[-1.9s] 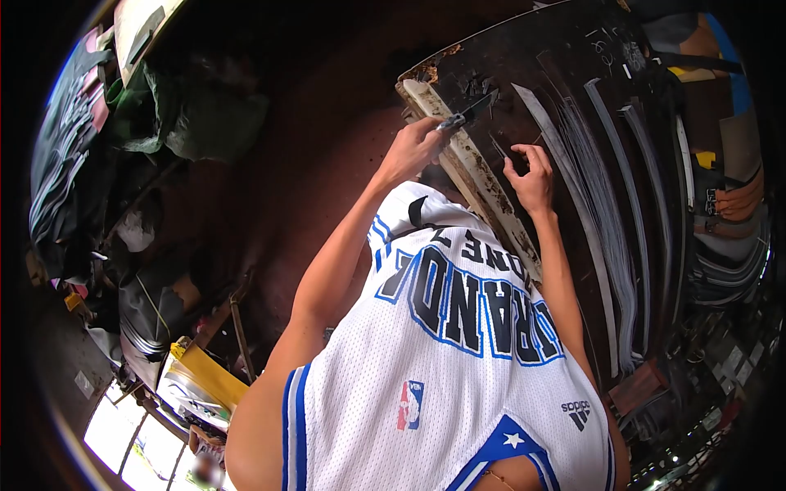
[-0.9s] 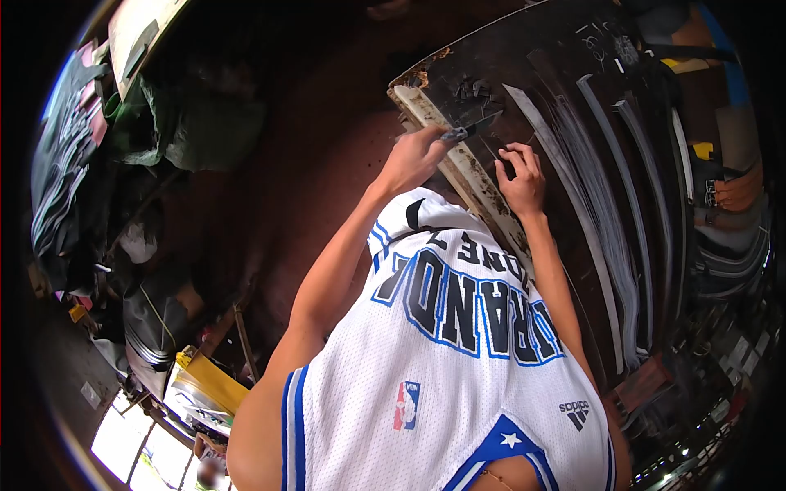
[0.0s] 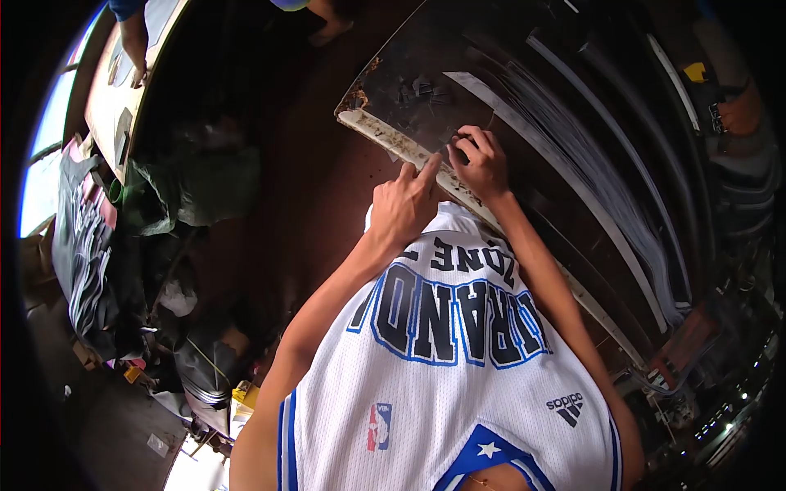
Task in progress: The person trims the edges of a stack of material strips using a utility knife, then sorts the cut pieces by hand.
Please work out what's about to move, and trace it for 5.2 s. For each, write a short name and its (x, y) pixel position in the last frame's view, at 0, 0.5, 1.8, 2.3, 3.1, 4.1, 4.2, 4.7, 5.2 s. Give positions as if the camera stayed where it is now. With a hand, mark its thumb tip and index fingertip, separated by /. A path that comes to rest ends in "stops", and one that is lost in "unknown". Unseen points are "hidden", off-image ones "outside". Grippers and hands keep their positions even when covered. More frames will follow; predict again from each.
utility knife with red wrapped handle: (436, 160) (519, 158) (502, 155) (535, 168) (509, 158) (537, 170) (537, 163) (525, 159) (534, 171)
long dark brown leather strip: (567, 252) (574, 246) (579, 241) (583, 247) (580, 238) (584, 247) stops
left hand: (434, 184)/(436, 157) (455, 192)/(460, 164) (463, 215)/(467, 178) (473, 203)/(476, 174) (462, 216)/(470, 182) (464, 210)/(469, 179) stops
right hand: (452, 148)/(456, 144) (469, 157)/(474, 156) (479, 176)/(486, 177) (484, 171)/(492, 171) (481, 177)/(487, 171) (485, 170)/(488, 164) stops

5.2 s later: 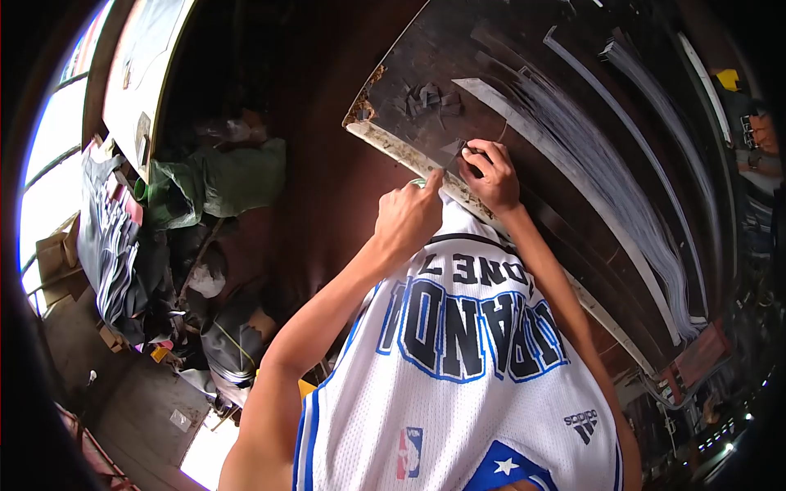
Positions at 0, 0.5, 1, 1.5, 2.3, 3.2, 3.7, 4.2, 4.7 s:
utility knife with red wrapped handle: (438, 174) (411, 149) (437, 172) (435, 172) (421, 46) outside stops
long dark brown leather strip: (577, 248) (577, 248) (576, 254) (577, 252) (581, 243) (587, 250) (573, 227) (577, 229) (624, 196)
left hand: (434, 200)/(438, 173) (408, 161)/(423, 142) (438, 187)/(446, 164) (436, 181)/(442, 164) (436, 67)/(437, 42) (488, 152)/(487, 142) (412, 100)/(410, 98) (337, 58)/(335, 61) outside/(323, 6)
right hand: (464, 162)/(466, 154) (467, 157)/(470, 151) (474, 156)/(474, 149) (473, 154)/(474, 148) (488, 149)/(499, 130) (501, 158)/(511, 137) (509, 170)/(518, 158) (639, 295)/(644, 288) (699, 394)/(709, 386)

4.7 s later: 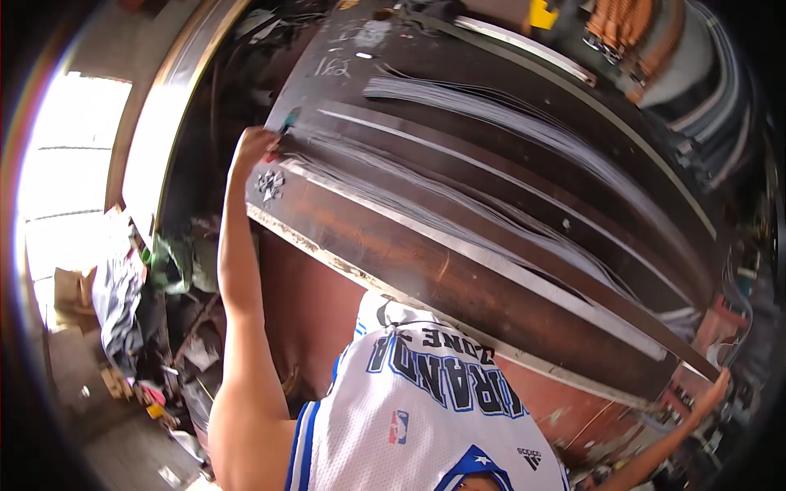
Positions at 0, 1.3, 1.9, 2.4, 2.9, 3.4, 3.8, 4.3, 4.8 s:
long dark brown leather strip: (516, 244) (511, 215) (515, 236) (532, 229) (536, 225) (539, 253) (541, 250) (518, 208) (502, 182)
left hand: (277, 136)/(272, 145) (288, 104)/(287, 108) (277, 102)/(275, 105) (273, 100)/(273, 104) (279, 98)/(278, 103) (273, 98)/(272, 101) (276, 95)/(275, 99) (284, 103)/(280, 104) (301, 92)/(294, 95)
right hand: (714, 383)/(722, 369) (725, 345)/(732, 330) (707, 338)/(713, 325) (667, 314)/(681, 284) (678, 321)/(690, 299) (695, 325)/(694, 341) (693, 335)/(696, 344) (667, 312)/(682, 294) (595, 336)/(608, 323)

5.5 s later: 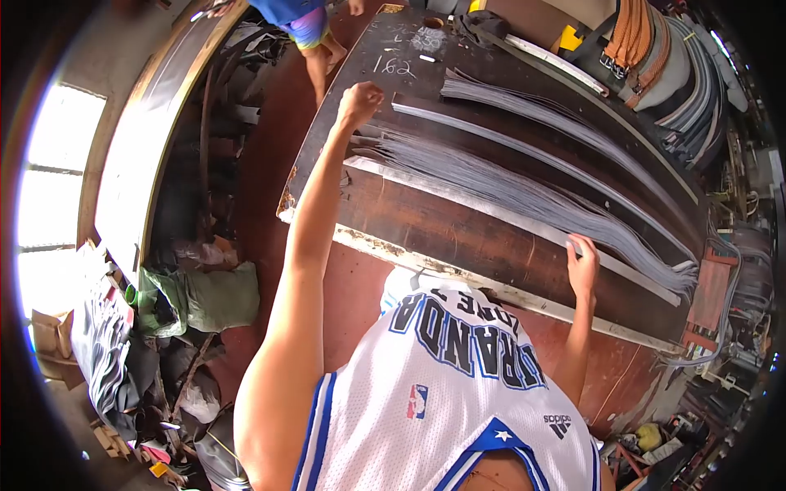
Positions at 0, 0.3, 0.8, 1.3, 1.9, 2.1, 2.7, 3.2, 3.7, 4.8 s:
utility knife with red wrapped handle: (344, 142) (344, 142) (337, 128) (348, 93) stops
left hand: (381, 96)/(383, 95) (361, 144)/(361, 140) (340, 140)/(330, 128) (344, 102)/(337, 94) (347, 173)/(352, 166) (345, 168)/(351, 158) (371, 144)/(365, 145) (364, 152)/(361, 150) (363, 167)/(365, 158) (368, 163)/(367, 158)
right hand: (570, 244)/(572, 237) (542, 230)/(543, 223) (525, 234)/(525, 228) (511, 226)/(512, 220) (484, 211)/(483, 204) (480, 200)/(480, 193) (474, 196)/(475, 190) (457, 201)/(460, 186) (460, 187)/(463, 187) (459, 189)/(462, 186)

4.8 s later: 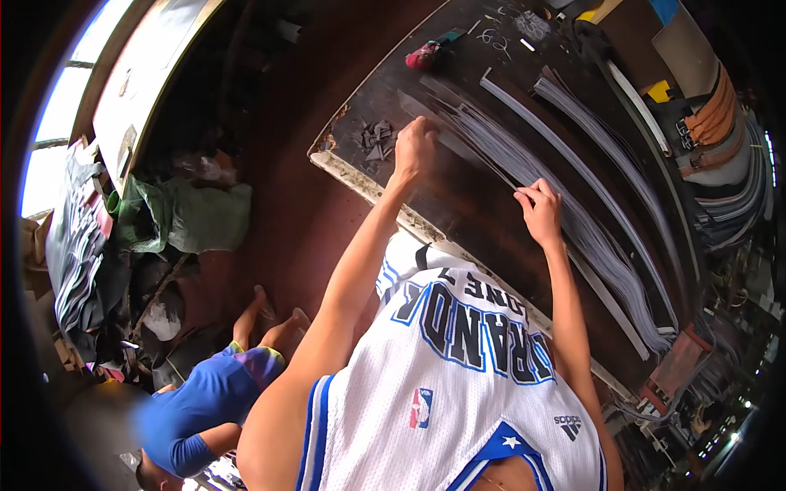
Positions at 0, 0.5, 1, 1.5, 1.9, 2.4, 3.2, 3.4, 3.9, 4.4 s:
long brown leather strip with grey underside: (540, 203) (536, 199) (532, 197) (531, 197) (531, 200) (524, 194) (506, 191) (507, 191) (508, 192) (513, 194)
left hand: (433, 132)/(432, 126) (410, 115)/(411, 109) (397, 97)/(402, 87) (400, 106)/(400, 97) (393, 114)/(391, 106) (401, 99)/(408, 95) (408, 102)/(411, 97) (408, 102)/(412, 97) (401, 108)/(405, 102) (404, 116)/(406, 112)
right hand: (517, 194)/(520, 191) (520, 197)/(520, 194) (521, 196)/(521, 193) (521, 198)/(522, 193) (523, 200)/(524, 195) (516, 194)/(516, 186) (491, 180)/(496, 180) (492, 181)/(497, 181) (491, 183)/(497, 183) (499, 190)/(503, 190)

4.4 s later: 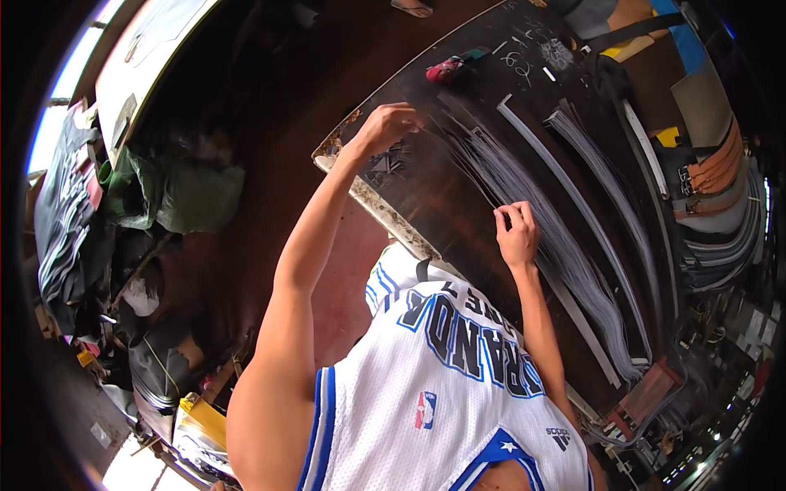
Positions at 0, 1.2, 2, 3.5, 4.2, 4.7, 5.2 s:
long brown leather strip with grey underside: (511, 218) (526, 234) (518, 226) (532, 233) (526, 255) (518, 276) (540, 314)
left hand: (417, 128)/(420, 124) (404, 146)/(412, 141) (404, 149)/(414, 142) (402, 155)/(426, 143) (408, 155)/(424, 152) (339, 127)/(341, 125) (312, 132)/(318, 126)
right hand: (498, 212)/(502, 212) (473, 188)/(480, 180) (462, 176)/(464, 175) (482, 183)/(490, 173) (474, 227)/(487, 227) (554, 317)/(566, 309) (601, 392)/(610, 385)

